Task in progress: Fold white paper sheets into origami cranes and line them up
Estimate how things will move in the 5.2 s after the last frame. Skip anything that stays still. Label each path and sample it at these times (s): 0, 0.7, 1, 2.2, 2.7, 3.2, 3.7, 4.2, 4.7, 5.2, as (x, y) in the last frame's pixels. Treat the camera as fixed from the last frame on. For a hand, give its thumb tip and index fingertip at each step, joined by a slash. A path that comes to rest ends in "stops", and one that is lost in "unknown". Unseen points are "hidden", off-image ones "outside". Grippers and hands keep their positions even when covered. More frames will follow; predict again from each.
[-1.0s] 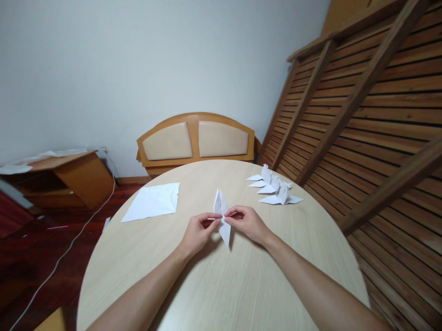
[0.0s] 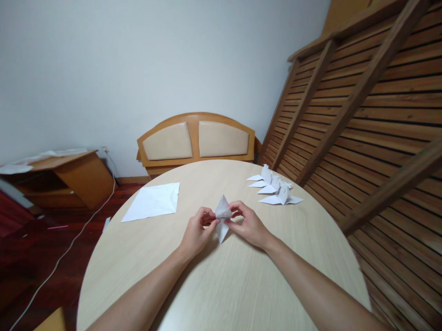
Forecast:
left hand: (219, 220)/(214, 218) (217, 219)/(222, 210) (217, 217)/(221, 214) (218, 218)/(220, 215) (217, 218)/(218, 216) (216, 217)/(215, 216) (214, 216)/(214, 215) (214, 215)/(214, 215) (214, 217)/(215, 216) (216, 218)/(217, 216)
right hand: (225, 220)/(225, 211) (226, 218)/(223, 212) (225, 218)/(222, 216) (223, 216)/(223, 216) (235, 204)/(233, 194) (235, 202)/(233, 197) (237, 201)/(235, 199) (232, 206)/(233, 205) (232, 206)/(231, 205) (235, 203)/(235, 203)

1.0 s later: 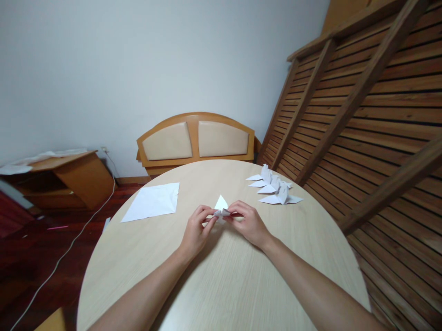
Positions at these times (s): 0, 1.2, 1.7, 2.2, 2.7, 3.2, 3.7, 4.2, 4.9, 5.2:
right hand: (224, 217)/(221, 216) (223, 216)/(222, 216) (234, 203)/(232, 193) (234, 202)/(232, 197) (236, 200)/(234, 199) (232, 206)/(233, 205) (231, 206)/(230, 205) (234, 203)/(234, 203) (231, 207)/(227, 206) (235, 201)/(234, 200)

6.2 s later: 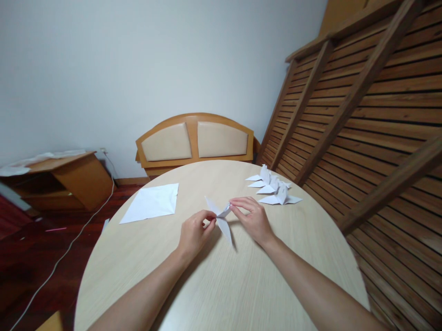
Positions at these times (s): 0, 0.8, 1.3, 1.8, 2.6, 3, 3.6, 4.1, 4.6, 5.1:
white origami crane: (222, 217) (223, 222) (221, 217) (220, 213) (221, 215) (221, 222) (241, 212) (263, 215) (285, 212) (284, 207)
right hand: (230, 206)/(227, 204) (231, 209)/(230, 211) (232, 208)/(230, 198) (227, 219)/(224, 201) (228, 221)/(224, 209) (229, 214)/(228, 209) (249, 199)/(251, 200) (272, 207)/(273, 205) (294, 206)/(295, 199) (290, 202)/(293, 194)

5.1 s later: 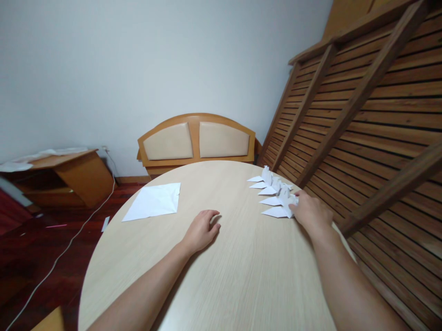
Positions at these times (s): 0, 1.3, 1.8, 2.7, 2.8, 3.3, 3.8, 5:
white paper sheet: (154, 201) (209, 215) (226, 238) (213, 220) (213, 219) (214, 218) (214, 217) (216, 196)
right hand: (291, 203)/(295, 196) (224, 215)/(225, 203) (218, 225)/(213, 210) (218, 224)/(217, 209) (218, 224)/(217, 209) (213, 249)/(209, 219) unknown

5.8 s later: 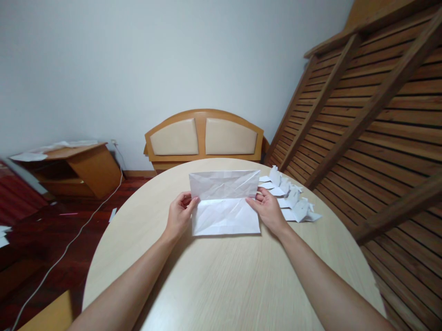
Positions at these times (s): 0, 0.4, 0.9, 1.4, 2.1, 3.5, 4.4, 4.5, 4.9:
white paper sheet: (225, 201) (226, 212) (226, 220) (229, 227) (227, 208) (222, 205) (223, 207) (225, 204) (229, 207)
left hand: (200, 198)/(198, 196) (199, 199)/(199, 200) (201, 210)/(206, 216) (205, 204)/(207, 199) (214, 209)/(198, 190) (214, 212)/(217, 211) (215, 215)/(221, 214) (214, 215)/(222, 215) (218, 220)/(227, 220)
right hand: (246, 198)/(249, 190) (251, 197)/(246, 197) (237, 206)/(234, 201) (234, 209)/(235, 215) (238, 200)/(236, 204) (229, 212)/(224, 210) (238, 211)/(230, 209) (240, 208)/(233, 204) (238, 204)/(240, 192)

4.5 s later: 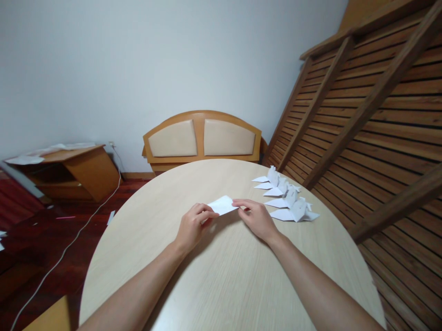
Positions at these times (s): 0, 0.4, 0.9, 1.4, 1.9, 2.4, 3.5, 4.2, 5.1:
white paper sheet: (223, 205) (227, 207) (224, 204) (224, 201) (226, 208) (226, 214) (226, 218) (221, 213) (233, 218)
left hand: (212, 216)/(221, 216) (216, 220)/(225, 221) (215, 213)/(209, 198) (214, 210)/(212, 210) (208, 204)/(204, 206) (204, 203)/(202, 201) (211, 211)/(211, 200) (207, 213)/(212, 215) (211, 223)/(209, 210)
right hand: (238, 208)/(231, 204) (236, 205)/(238, 193) (234, 205)/(234, 197) (234, 203)/(233, 201) (233, 205)/(232, 203) (237, 205)/(233, 204) (235, 210)/(227, 208) (228, 220)/(224, 222) (216, 240)/(216, 217)

